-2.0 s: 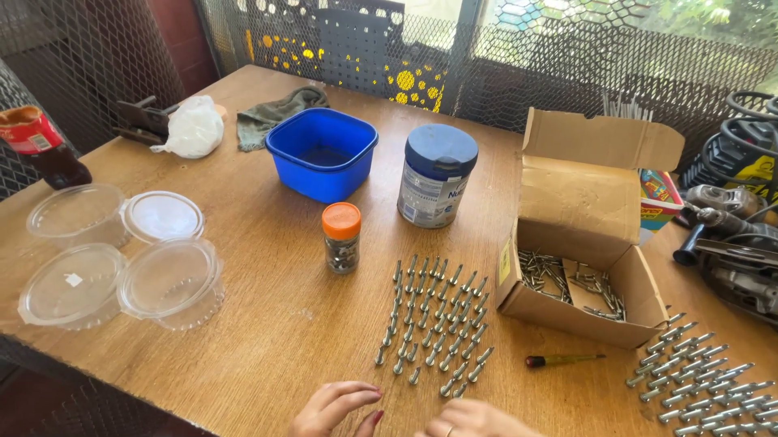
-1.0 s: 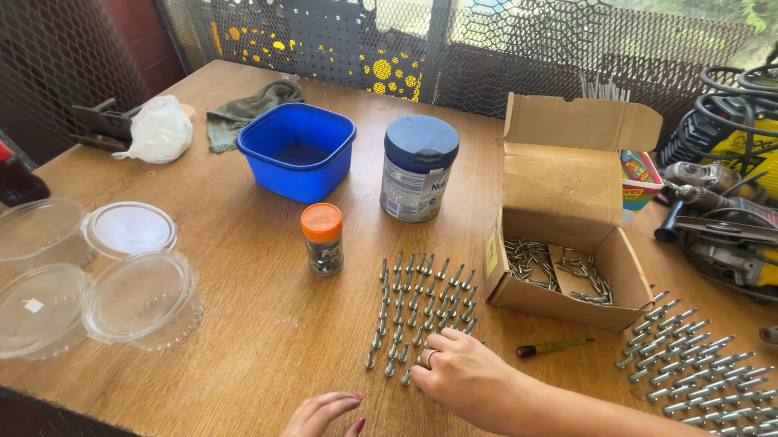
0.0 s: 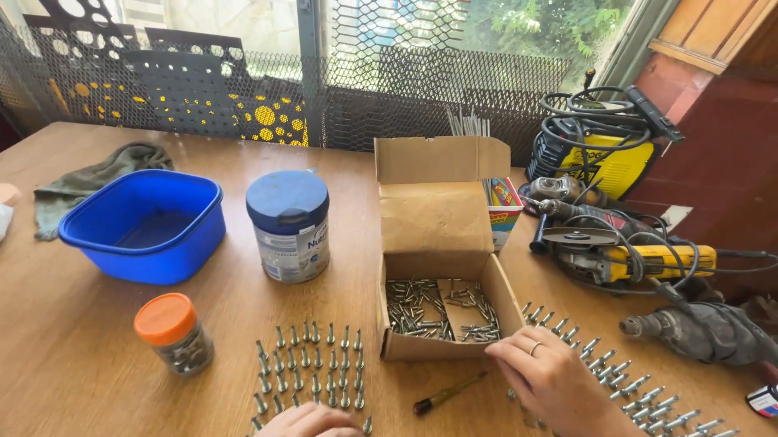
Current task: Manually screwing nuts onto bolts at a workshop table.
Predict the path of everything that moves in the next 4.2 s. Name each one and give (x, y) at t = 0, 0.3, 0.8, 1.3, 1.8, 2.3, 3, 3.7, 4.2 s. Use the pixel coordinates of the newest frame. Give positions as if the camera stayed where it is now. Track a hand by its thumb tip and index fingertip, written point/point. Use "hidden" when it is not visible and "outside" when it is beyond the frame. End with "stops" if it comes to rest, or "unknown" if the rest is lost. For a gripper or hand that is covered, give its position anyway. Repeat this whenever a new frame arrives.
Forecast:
silver bolt with nut: hidden hidden hidden hidden hidden (460, 301) (705, 384) outside outside
right hand: (497, 359)/(491, 353) (506, 338)/(499, 334) (468, 299)/(466, 299) (394, 309)/(389, 308) (397, 315)/(395, 307) (463, 298)/(461, 290) (713, 399)/(713, 387) outside outside

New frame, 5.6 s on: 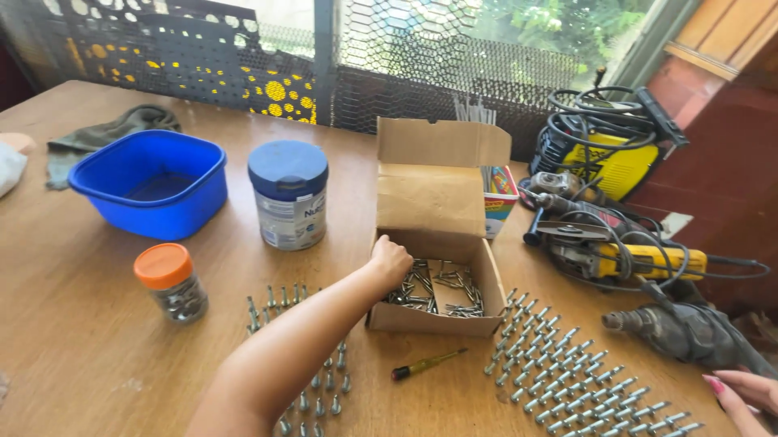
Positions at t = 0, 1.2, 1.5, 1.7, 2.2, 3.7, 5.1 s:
silver bolt with nut: hidden (492, 321) (514, 316) (542, 326) (761, 413) outside hidden
left hand: (404, 272)/(402, 273) (469, 312)/(467, 299) (491, 306)/(489, 294) (479, 299)/(476, 286) (389, 300)/(391, 303) (390, 302)/(395, 315) (425, 308)/(422, 291)
right hand: (715, 385)/(714, 374) (501, 339)/(498, 321) (523, 333)/(522, 317) (552, 344)/(552, 325) outside outside (401, 395)/(399, 385)

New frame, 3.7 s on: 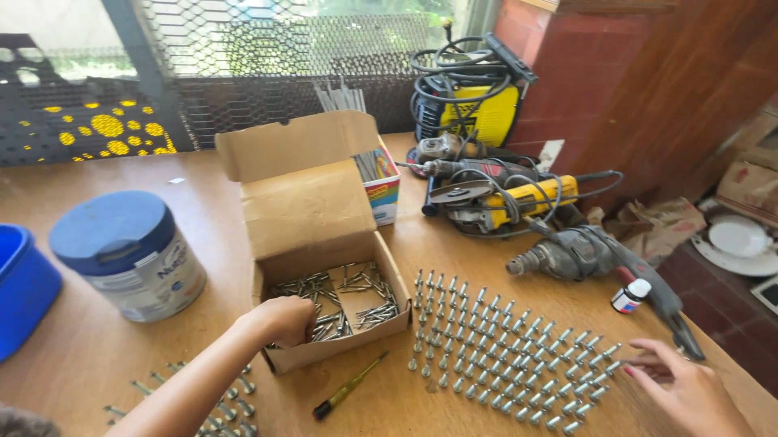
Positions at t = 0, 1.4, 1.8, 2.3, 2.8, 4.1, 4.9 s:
small yellow screwdriver with black cap: (349, 385) (327, 392) (440, 233) (443, 255) (404, 288) stops
silver bolt with nut: hidden (179, 420) outside outside outside outside outside
left hand: (293, 335)/(304, 345) (290, 360)/(286, 338) (253, 383)/(248, 364) (260, 413)/(254, 396) (238, 436)/(239, 371) outside outside
right hand: (630, 375)/(628, 345) outside (439, 246)/(432, 233) (439, 257)/(437, 252) (379, 259)/(377, 246) outside (270, 402)/(264, 396)

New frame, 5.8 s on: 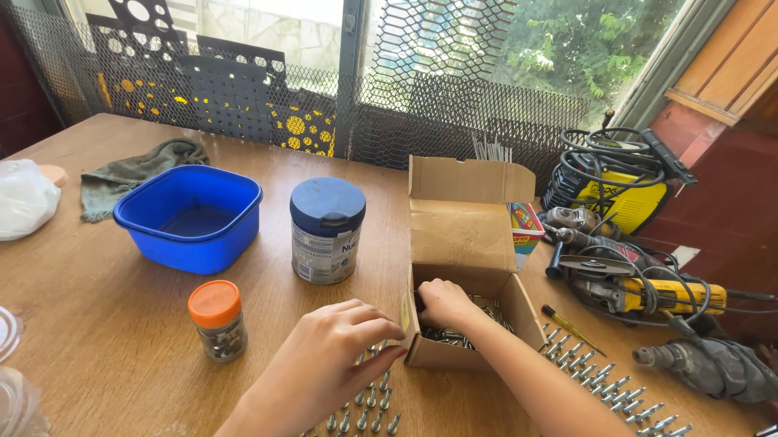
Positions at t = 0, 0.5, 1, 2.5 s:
long silver bolt: hidden (432, 277) (425, 337) hidden
left hand: (407, 350)/(399, 347) (405, 352)/(405, 344) (431, 373)/(425, 336) (428, 392)/(393, 400)
right hand: (418, 316)/(430, 309) (435, 289)/(437, 295) (427, 355)/(425, 357) outside

